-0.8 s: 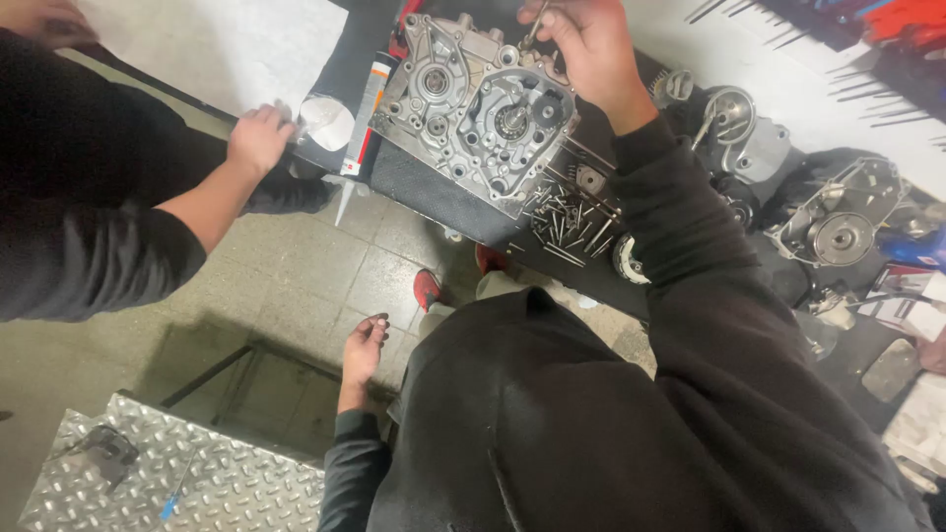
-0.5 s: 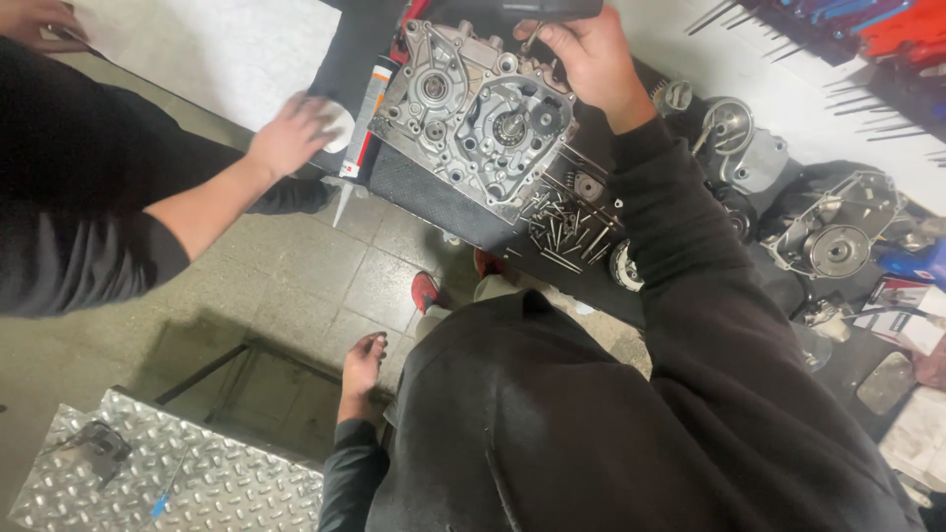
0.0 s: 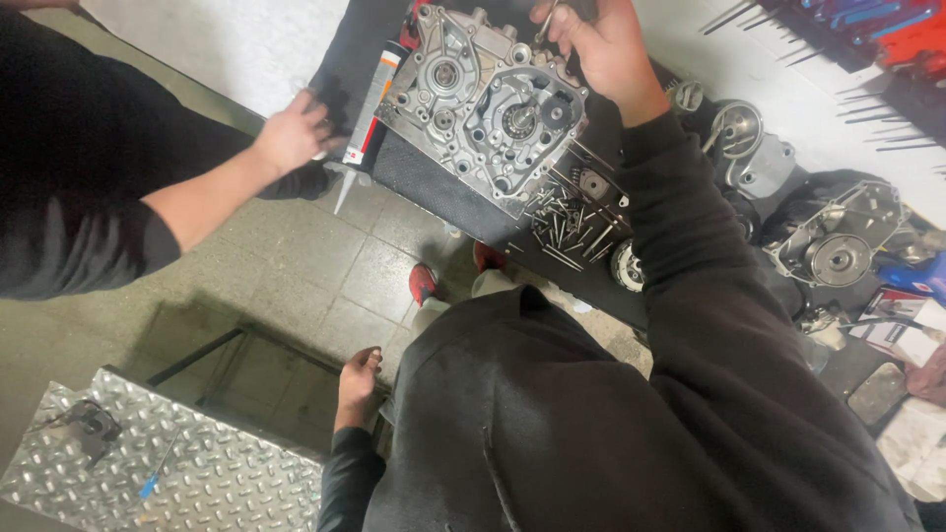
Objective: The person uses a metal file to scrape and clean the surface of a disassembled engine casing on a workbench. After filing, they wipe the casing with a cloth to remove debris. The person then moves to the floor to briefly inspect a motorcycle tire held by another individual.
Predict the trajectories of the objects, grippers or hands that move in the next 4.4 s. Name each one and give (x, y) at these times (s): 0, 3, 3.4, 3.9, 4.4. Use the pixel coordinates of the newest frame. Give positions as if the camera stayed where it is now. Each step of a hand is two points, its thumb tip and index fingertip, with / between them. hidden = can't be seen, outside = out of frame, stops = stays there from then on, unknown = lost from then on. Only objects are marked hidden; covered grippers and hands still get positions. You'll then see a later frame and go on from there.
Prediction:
T-handle wrench with black grip: (551, 12) hidden (574, 40) (543, 37) outside
left hand: (377, 351)/(377, 348) (386, 344)/(386, 341) (385, 321)/(384, 315) (376, 379)/(366, 382) (426, 138)/(420, 103)
right hand: (550, 11)/(545, 6) outside/(516, 5) (555, 5)/(544, 13) (549, 37)/(552, 27) outside

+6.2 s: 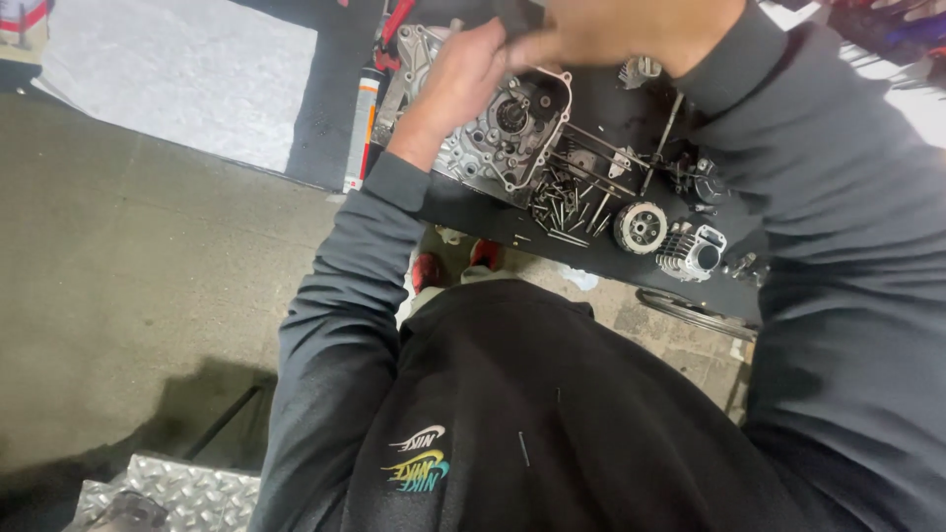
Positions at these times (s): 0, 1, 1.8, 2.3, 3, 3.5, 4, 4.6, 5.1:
T-handle wrench with black grip: (511, 25) (495, 40) (482, 38) (487, 36) (494, 39) hidden hidden hidden (488, 60)
left hand: (515, 50)/(520, 21) (503, 64)/(504, 54) (495, 63)/(496, 54) (493, 61)/(488, 59) (495, 78)/(490, 71) (497, 81)/(493, 72) (498, 83)/(492, 68) (496, 76)/(491, 66) (493, 81)/(483, 77)
right hand: (513, 58)/(531, 26) (533, 98)/(533, 97) (519, 82)/(527, 82) (530, 82)/(543, 79) (519, 22)/(502, 4) (508, 59)/(504, 50) (511, 72)/(490, 70) (499, 81)/(482, 74) (507, 60)/(511, 39)

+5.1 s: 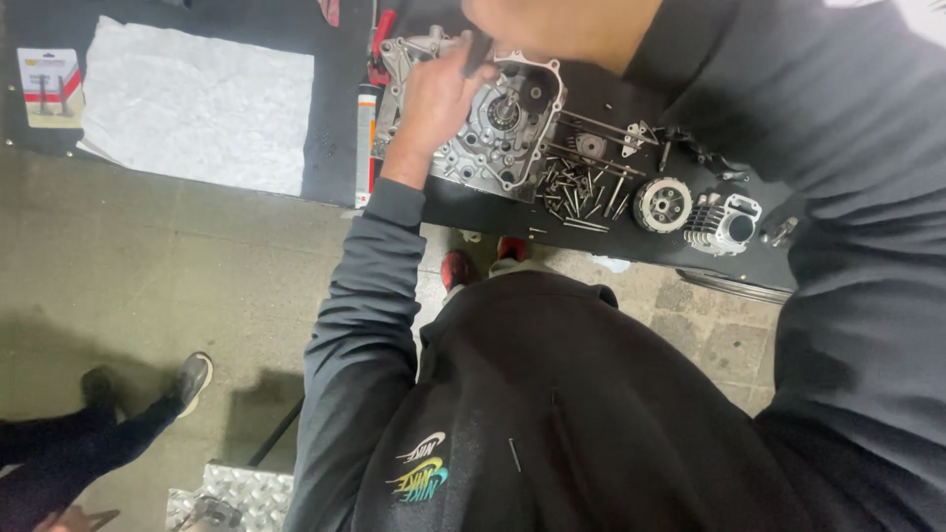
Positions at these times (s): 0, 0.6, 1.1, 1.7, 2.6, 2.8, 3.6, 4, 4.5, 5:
T-handle wrench with black grip: (477, 53) (466, 53) (453, 21) (507, 131) (498, 97) (495, 94) (487, 109) (492, 118) (498, 130) (505, 143)
left hand: (491, 71)/(481, 69) (486, 67)/(483, 69) (496, 51)/(495, 46) (499, 134)/(500, 133) (513, 140)/(521, 113) (513, 131)/(518, 116) (516, 139)/(511, 123) (502, 137)/(516, 122) (496, 126)/(516, 114) (489, 144)/(490, 146)
right hand: (488, 55)/(490, 32) (481, 62)/(501, 31) (505, 77)/(495, 64) (532, 125)/(531, 105) (519, 129)/(523, 113) (528, 123)/(535, 114) (522, 139)/(528, 124) (505, 136)/(499, 130) (502, 140)/(490, 124) (519, 165)/(510, 133)

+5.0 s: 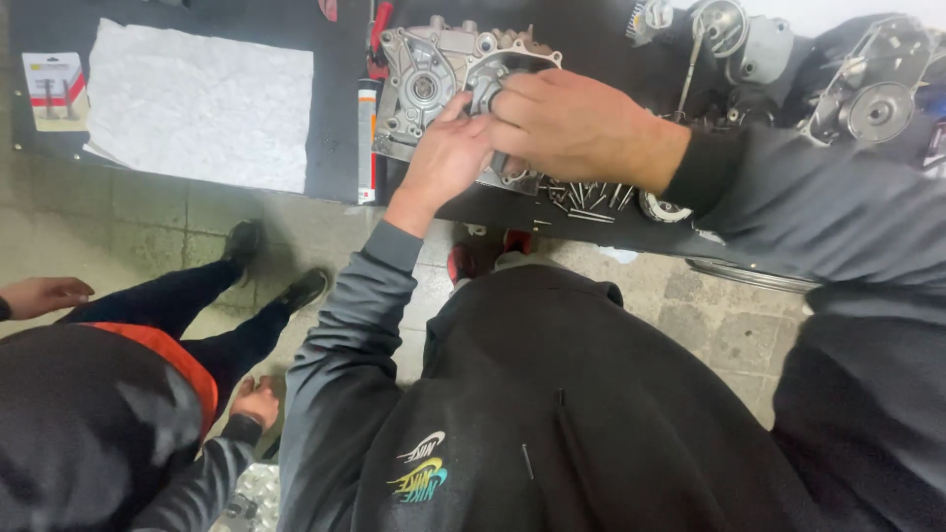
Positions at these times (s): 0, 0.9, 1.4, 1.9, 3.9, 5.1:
T-handle wrench with black grip: (500, 148) outside (485, 2) hidden hidden (314, 257)
left hand: (487, 146)/(488, 147) (522, 36)/(508, 29) (506, 28)/(492, 15) (480, 58)/(473, 47) (433, 43)/(430, 45) (320, 283)/(354, 278)
right hand: (515, 170)/(505, 138) (512, 22)/outside outside (514, 0)/(477, 1) (699, 228)/(668, 221) (640, 155)/(644, 147)

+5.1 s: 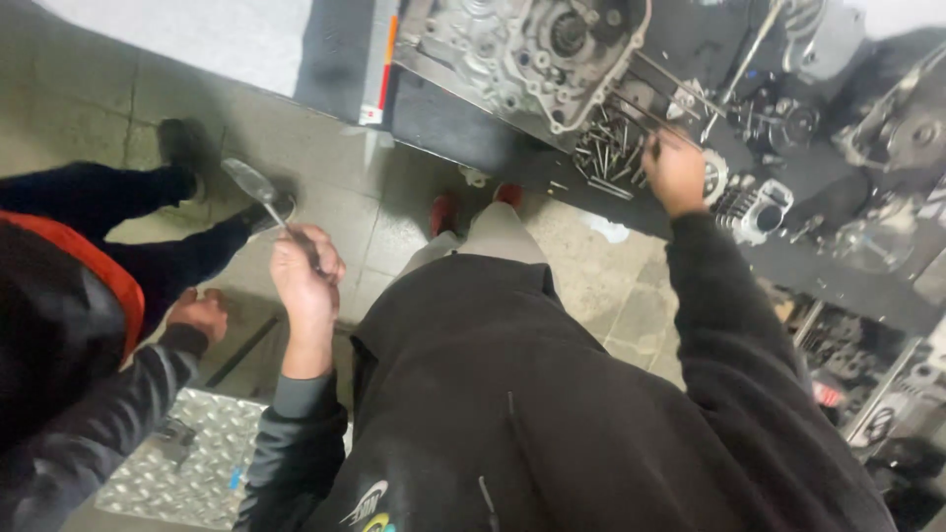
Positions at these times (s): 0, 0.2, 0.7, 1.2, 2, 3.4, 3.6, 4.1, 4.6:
T-handle wrench with black grip: (270, 210) (287, 213) (233, 255) (190, 283) (325, 151) (308, 185) (301, 182) (418, 46) (464, 77)
long silver bolt: hidden (567, 194) (428, 58) (403, 8) (572, 144) (452, 96) hidden hidden hidden
left hand: (276, 242)/(317, 239) (292, 240)/(332, 242) (245, 284)/(288, 273) (212, 308)/(253, 296) (325, 187)/(364, 198) (316, 225)/(353, 221) (311, 224)/(350, 219) (451, 88)/(465, 78) (465, 104)/(466, 73)
right hand: (645, 149)/(650, 142) (576, 207)/(577, 177) (435, 63)/(437, 23) (408, 31)/outside (600, 140)/(619, 121) (454, 84)/(463, 71) (468, 115)/(463, 87) (467, 100)/(442, 78) (458, 104)/(449, 89)

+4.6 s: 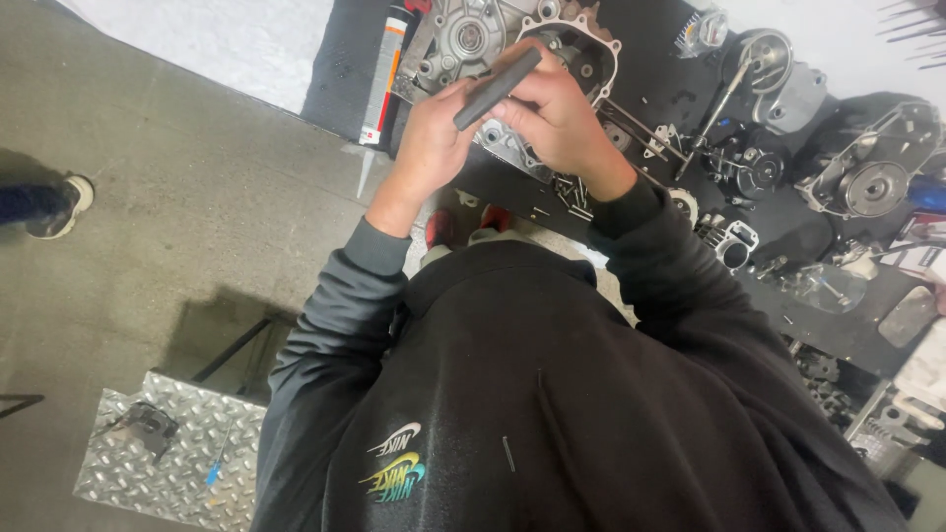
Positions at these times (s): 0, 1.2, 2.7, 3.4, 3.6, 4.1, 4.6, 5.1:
T-handle wrench with black grip: (497, 90) (498, 89) (508, 73) (512, 88) (504, 89) (503, 82) (511, 111) (512, 117)
right hand: (490, 112)/(483, 99) (482, 114)/(494, 79) (498, 106)/(489, 92) (490, 121)/(502, 88) (493, 113)/(495, 102) (489, 106)/(485, 94) (539, 122)/(514, 48) (519, 140)/(529, 91)

